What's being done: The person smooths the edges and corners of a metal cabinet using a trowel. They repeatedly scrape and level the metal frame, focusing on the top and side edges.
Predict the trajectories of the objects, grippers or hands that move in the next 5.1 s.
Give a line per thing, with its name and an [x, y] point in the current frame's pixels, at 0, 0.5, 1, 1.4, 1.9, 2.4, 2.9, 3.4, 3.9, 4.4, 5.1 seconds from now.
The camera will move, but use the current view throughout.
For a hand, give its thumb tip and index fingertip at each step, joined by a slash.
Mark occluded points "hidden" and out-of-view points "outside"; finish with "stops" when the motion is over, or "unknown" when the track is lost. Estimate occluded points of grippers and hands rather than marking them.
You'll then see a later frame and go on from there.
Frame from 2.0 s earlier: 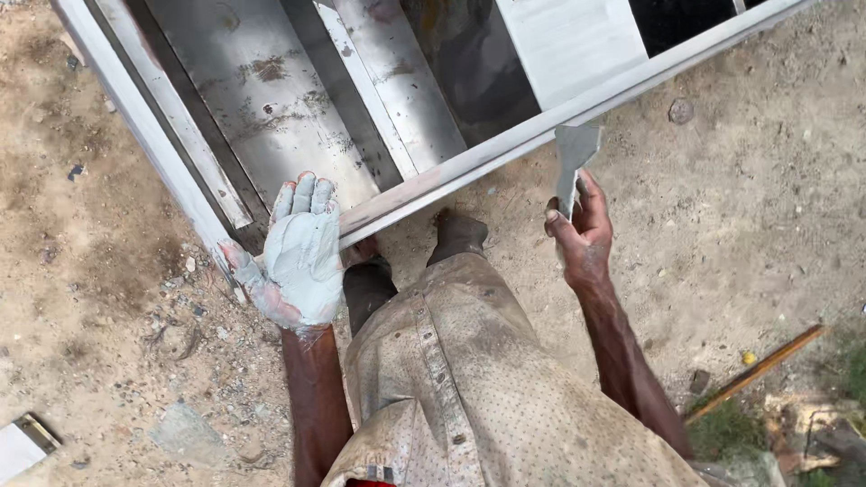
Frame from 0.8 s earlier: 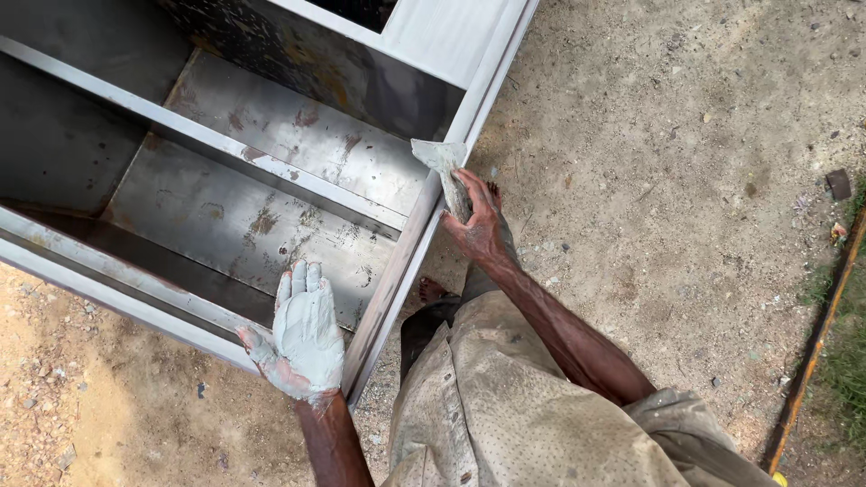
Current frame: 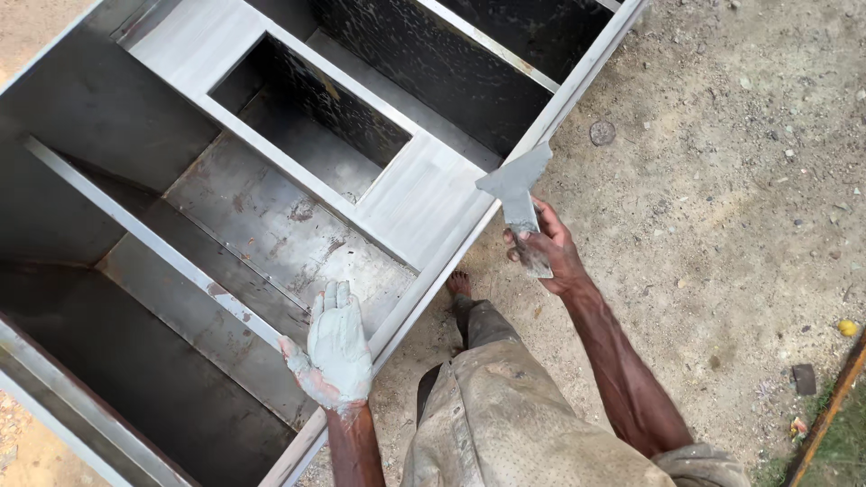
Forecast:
T-shaped putty trowel: [518, 203] [475, 270] [435, 320] [465, 378] [494, 475] outside [509, 473] [404, 475] [446, 444] [293, 439] [293, 310]
lump of pale grey putty: [341, 349] [398, 390] [386, 435] [431, 408] outside outside [508, 480] [490, 485] [458, 435] [504, 437] [523, 374]
left hand: [278, 341]/[323, 293] [321, 422]/[353, 328] outside/[334, 389] [355, 469]/[340, 375] outside outside outside outside outside/[420, 449] outside/[478, 456] [530, 413]/[507, 392]
right hand: [522, 235]/[524, 198] [508, 261]/[470, 272] [458, 317]/[413, 312] [449, 351]/[447, 387] [461, 430]/outside outside [539, 420]/[507, 478] [395, 445]/[410, 469] [450, 429]/[437, 433] [318, 404]/[291, 438] [269, 279]/[296, 315]

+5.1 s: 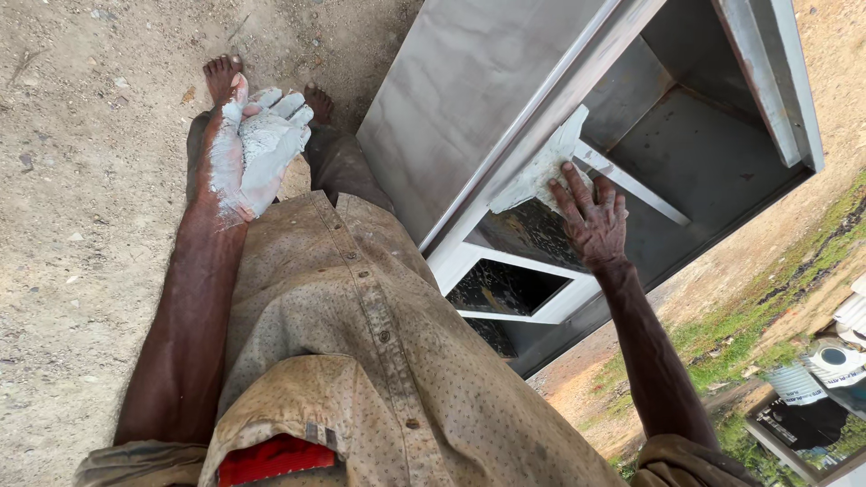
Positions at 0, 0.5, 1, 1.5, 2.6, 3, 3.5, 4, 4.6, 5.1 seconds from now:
T-shaped putty trowel: [552, 176] [571, 176] [571, 184] [576, 162] [599, 144] [592, 156] [588, 134] [600, 126] [649, 162] [597, 139]
left hand: [229, 87]/[270, 97] [242, 86]/[280, 94] [246, 83]/[289, 89] [239, 75]/[274, 89] [216, 78]/[258, 87] [211, 84]/[257, 89] [229, 79]/[276, 83] [238, 85]/[267, 97] [226, 87]/[271, 94] [225, 87]/[264, 98]
right hand: [570, 208]/[554, 180] [582, 217]/[574, 186] [591, 222]/[572, 191] [604, 203]/[583, 170] [625, 189]/[609, 152] [616, 194]/[596, 162] [616, 177]/[600, 144] [635, 173]/[610, 135] [673, 192]/[652, 160] [620, 187]/[605, 152]

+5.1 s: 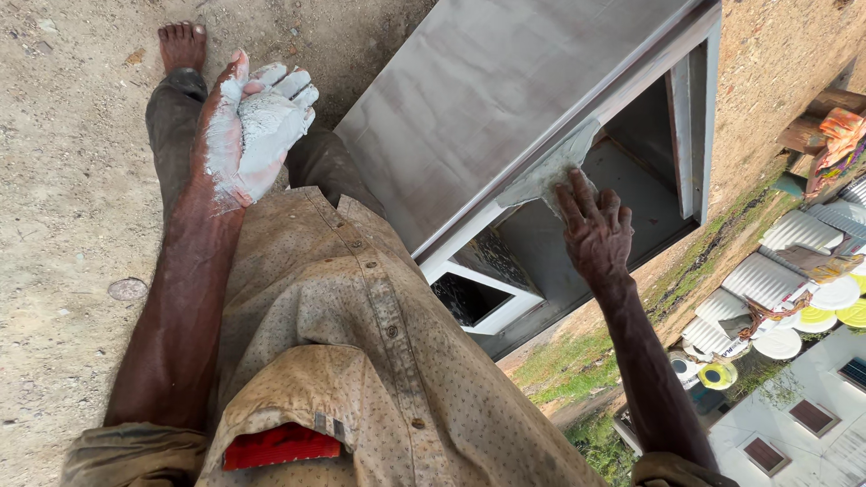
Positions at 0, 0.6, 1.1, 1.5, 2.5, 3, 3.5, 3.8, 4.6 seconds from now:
T-shaped putty trowel: [556, 173] [553, 176] [540, 218] [361, 116] [493, 280] [480, 51] [555, 29] [514, 78] [353, 288]
lump of pale grey putty: [271, 131] [276, 135] [381, 153] [348, 16] outside outside outside outside [567, 134]
left hand: [230, 60]/[264, 79] [238, 71]/[264, 85] [384, 72]/[436, 110] outside outside [769, 23]/[668, 65] [771, 30]/[670, 50] [773, 36]/[671, 57] [617, 158]/[546, 168]
right hand: [569, 217]/[562, 186] [576, 220]/[562, 193] [546, 269]/[533, 225] [335, 193]/[371, 123] [487, 263]/[485, 286] outside/[475, 69] outside/[549, 33] [542, 19]/[507, 78] [354, 268]/[338, 284]

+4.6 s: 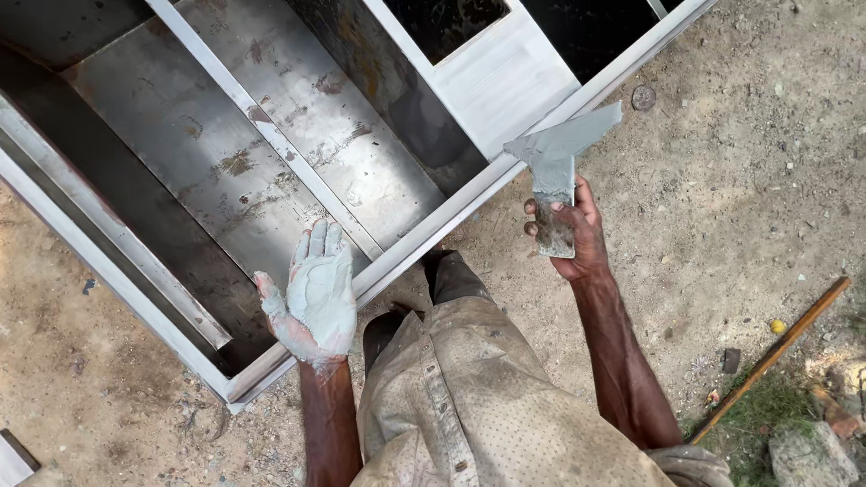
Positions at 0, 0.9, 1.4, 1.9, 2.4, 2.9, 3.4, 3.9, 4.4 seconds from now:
T-shaped putty trowel: [555, 168] [442, 379] [328, 280] [291, 210] [294, 210] [291, 221] [276, 238] [270, 224] [221, 216]
lump of pale grey putty: [322, 295] [366, 348] [438, 421] [495, 370] [506, 362] [494, 347] stops
left hand: [255, 275]/[309, 227] [327, 361]/[334, 311] [404, 468]/[389, 421] [486, 413]/[464, 382] [503, 407]/[474, 379] [491, 392]/[464, 361] [487, 394]/[459, 366] [499, 386]/[467, 357] [494, 391]/[462, 360]
right hand: [552, 209]/[560, 170] [492, 380]/[439, 354] [390, 278]/[325, 275] [282, 149]/[293, 214] [284, 160]/[293, 207] [278, 175]/[292, 219] [249, 185]/[272, 234] [241, 175]/[266, 220] [204, 162]/[222, 215]

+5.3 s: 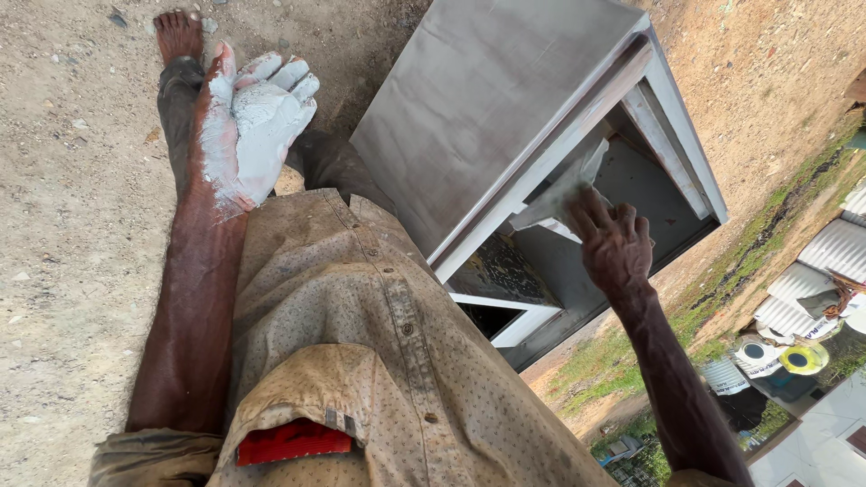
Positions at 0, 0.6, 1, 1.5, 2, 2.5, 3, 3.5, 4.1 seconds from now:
T-shaped putty trowel: [568, 198] [578, 154] [589, 163] [600, 171] [584, 154] [614, 193] [586, 160] [609, 197] [623, 127]
lump of pale grey putty: [267, 129] [253, 130] [272, 136] [281, 133] [284, 134] [289, 137] [288, 138] [294, 144] [281, 137]
left hand: [210, 54]/[272, 56] [193, 46]/[260, 55] [219, 55]/[280, 63] [226, 55]/[288, 61] [226, 65]/[290, 69] [236, 67]/[301, 71] [230, 70]/[296, 72] [239, 75]/[302, 77] [225, 67]/[285, 71]
right hand: [593, 232]/[572, 207] [590, 191]/[585, 163] [593, 201]/[593, 170] [615, 202]/[609, 170] [610, 193]/[594, 160] [627, 209]/[615, 180] [607, 203]/[595, 171] [617, 220]/[607, 194] [634, 179]/[634, 140]

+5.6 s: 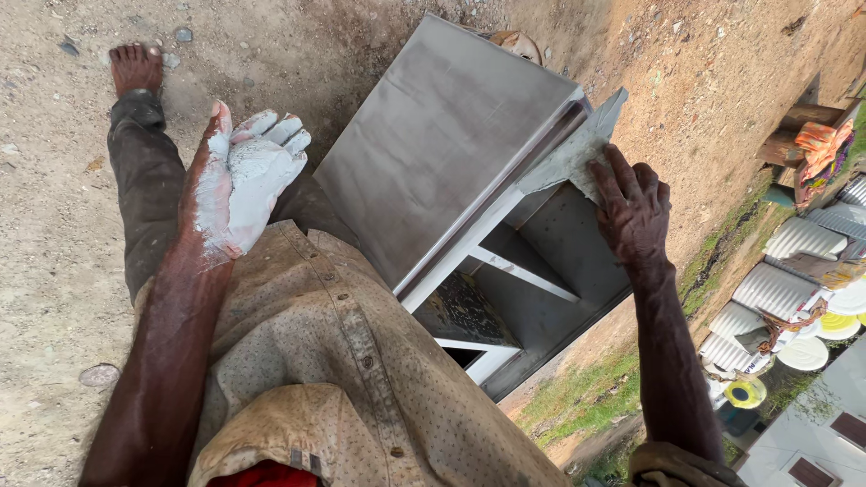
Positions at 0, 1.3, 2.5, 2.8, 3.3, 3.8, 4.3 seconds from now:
T-shaped putty trowel: [582, 154] [579, 158] [578, 159] [624, 155] [578, 169] [578, 177] [533, 251]
lump of pale grey putty: [260, 179] [259, 178] [265, 178] [279, 171] [269, 175] [266, 170] [383, 199]
left hand: [208, 111]/[270, 117] [208, 113]/[271, 118] [215, 115]/[277, 123] [226, 108]/[286, 113] [219, 110]/[281, 116] [215, 104]/[282, 110] [374, 124]/[439, 158]
right hand: [601, 209]/[591, 162] [599, 209]/[589, 168] [601, 201]/[592, 169] [630, 210]/[628, 169] [599, 210]/[587, 174] [608, 221]/[591, 193] [553, 298]/[528, 254]

